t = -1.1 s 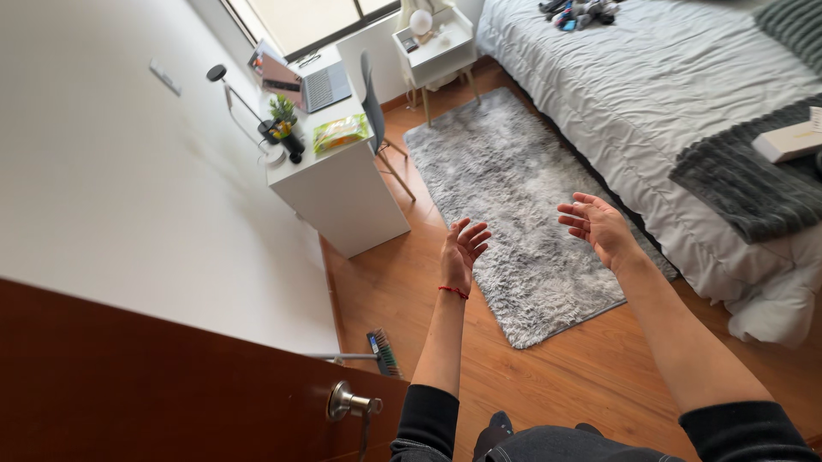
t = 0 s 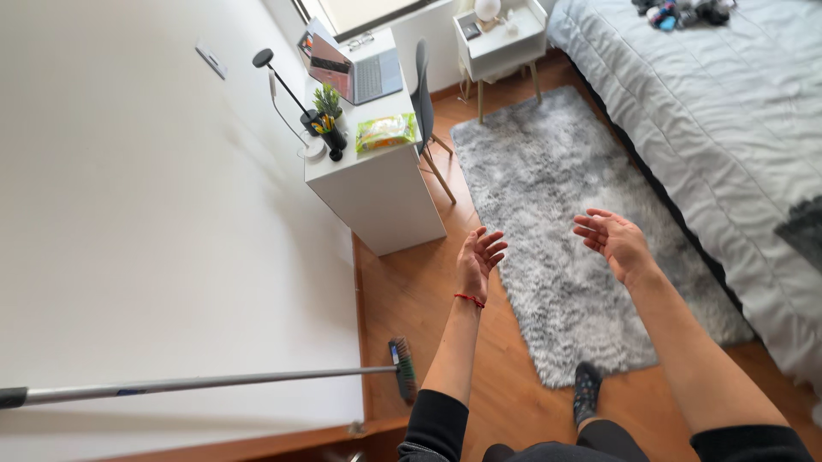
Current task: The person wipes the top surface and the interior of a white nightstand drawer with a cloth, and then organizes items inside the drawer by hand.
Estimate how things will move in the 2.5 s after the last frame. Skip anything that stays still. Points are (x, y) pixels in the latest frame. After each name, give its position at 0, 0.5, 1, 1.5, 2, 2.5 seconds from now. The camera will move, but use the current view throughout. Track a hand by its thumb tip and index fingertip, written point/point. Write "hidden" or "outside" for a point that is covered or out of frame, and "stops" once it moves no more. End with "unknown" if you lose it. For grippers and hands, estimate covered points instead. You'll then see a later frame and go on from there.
left hand: (470, 235)/(484, 229) (505, 184)/(510, 181) (470, 123)/(472, 120) (430, 84)/(430, 82) (416, 57)/(414, 56) (370, 54)/(360, 51)
right hand: (599, 218)/(589, 212) (592, 144)/(579, 144) (535, 76)/(525, 82) (485, 49)/(478, 57) (440, 13)/(434, 26) (409, 30)/(408, 44)

